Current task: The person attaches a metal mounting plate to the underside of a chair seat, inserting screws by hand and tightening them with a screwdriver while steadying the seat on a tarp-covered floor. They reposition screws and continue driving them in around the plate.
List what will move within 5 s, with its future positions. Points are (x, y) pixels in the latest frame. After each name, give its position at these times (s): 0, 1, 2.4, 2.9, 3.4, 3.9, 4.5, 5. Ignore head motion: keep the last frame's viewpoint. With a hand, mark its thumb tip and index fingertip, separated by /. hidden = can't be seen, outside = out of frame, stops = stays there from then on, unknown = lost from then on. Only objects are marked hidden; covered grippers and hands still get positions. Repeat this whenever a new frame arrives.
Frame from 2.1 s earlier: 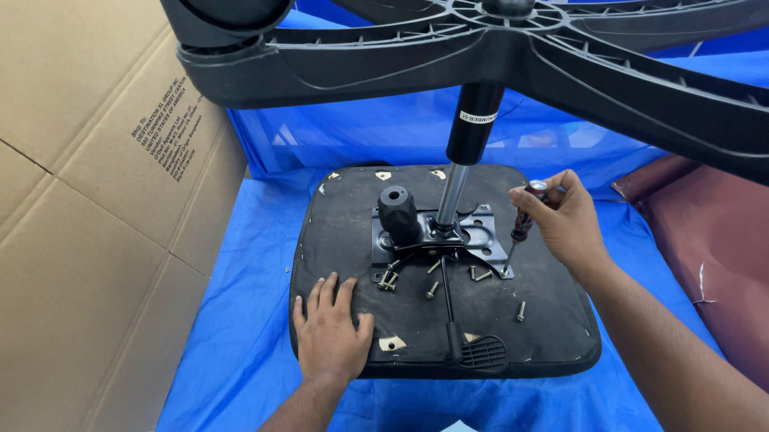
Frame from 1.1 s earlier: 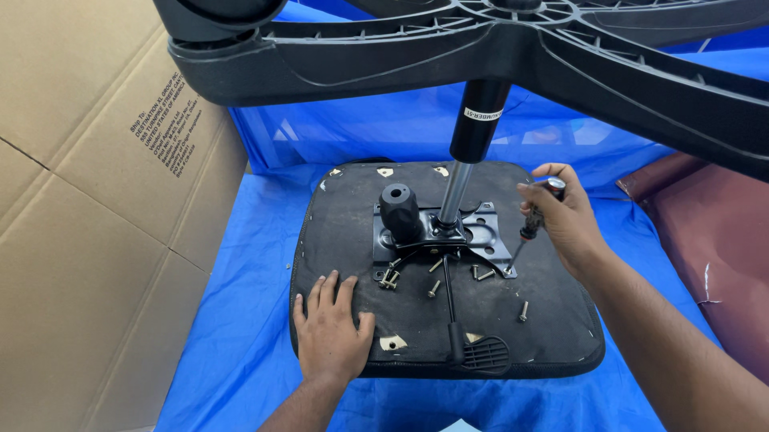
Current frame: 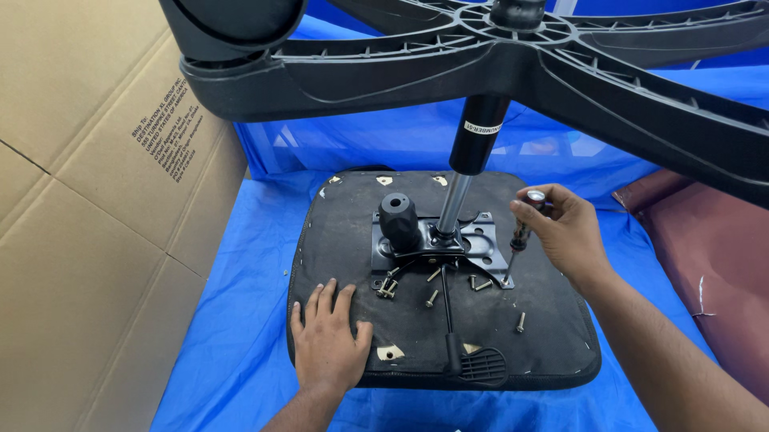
right hand: (515, 206)/(520, 200) (544, 204)/(525, 200) (529, 198)/(529, 195) (525, 199)/(535, 192) (527, 195)/(532, 191) (540, 196)/(530, 188) (543, 199)/(523, 191) (546, 197)/(530, 188)

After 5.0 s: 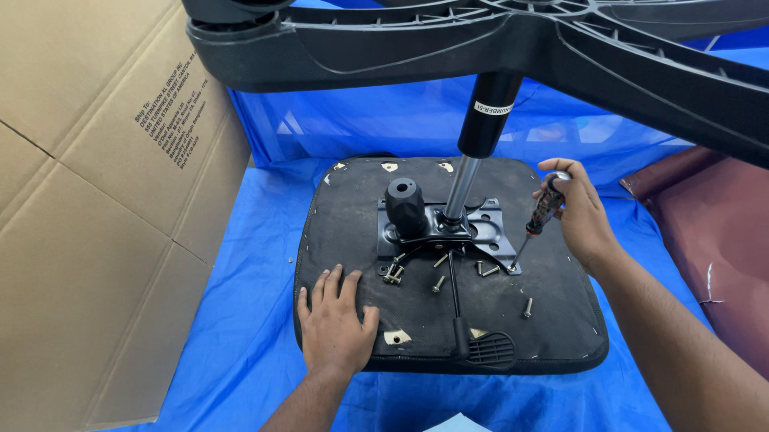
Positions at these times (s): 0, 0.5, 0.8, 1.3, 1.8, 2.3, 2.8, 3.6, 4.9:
right hand: (558, 181)/(541, 172) (542, 178)/(547, 167) (547, 175)/(545, 172) (556, 176)/(531, 170) (519, 180)/(529, 177) (547, 173)/(537, 171) (547, 175)/(535, 165) (540, 174)/(547, 167) (551, 179)/(534, 168)

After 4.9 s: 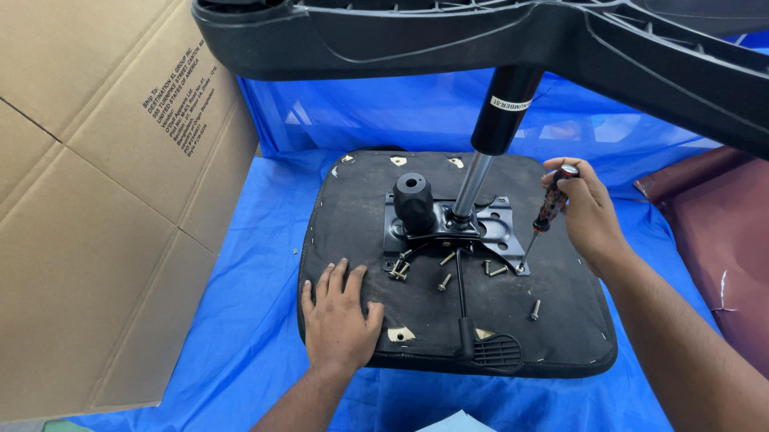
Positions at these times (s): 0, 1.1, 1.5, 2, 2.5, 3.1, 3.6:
screwdriver with dark red and black handle: (547, 212) (545, 215) (542, 213) (549, 216) (546, 222) (547, 222) (536, 240)
silver screw: hidden hidden hidden hidden (402, 269) (401, 276) (421, 295)
left hand: (371, 306)/(359, 264) (371, 305)/(359, 265) (371, 305)/(359, 264) (370, 304)/(358, 265) (369, 304)/(358, 264) (402, 290)/(395, 254) (417, 290)/(424, 285)
right hand: (564, 180)/(546, 168) (544, 184)/(563, 176) (547, 181)/(549, 171) (567, 186)/(556, 170) (539, 186)/(562, 176) (544, 196)/(548, 181) (534, 220)/(535, 202)

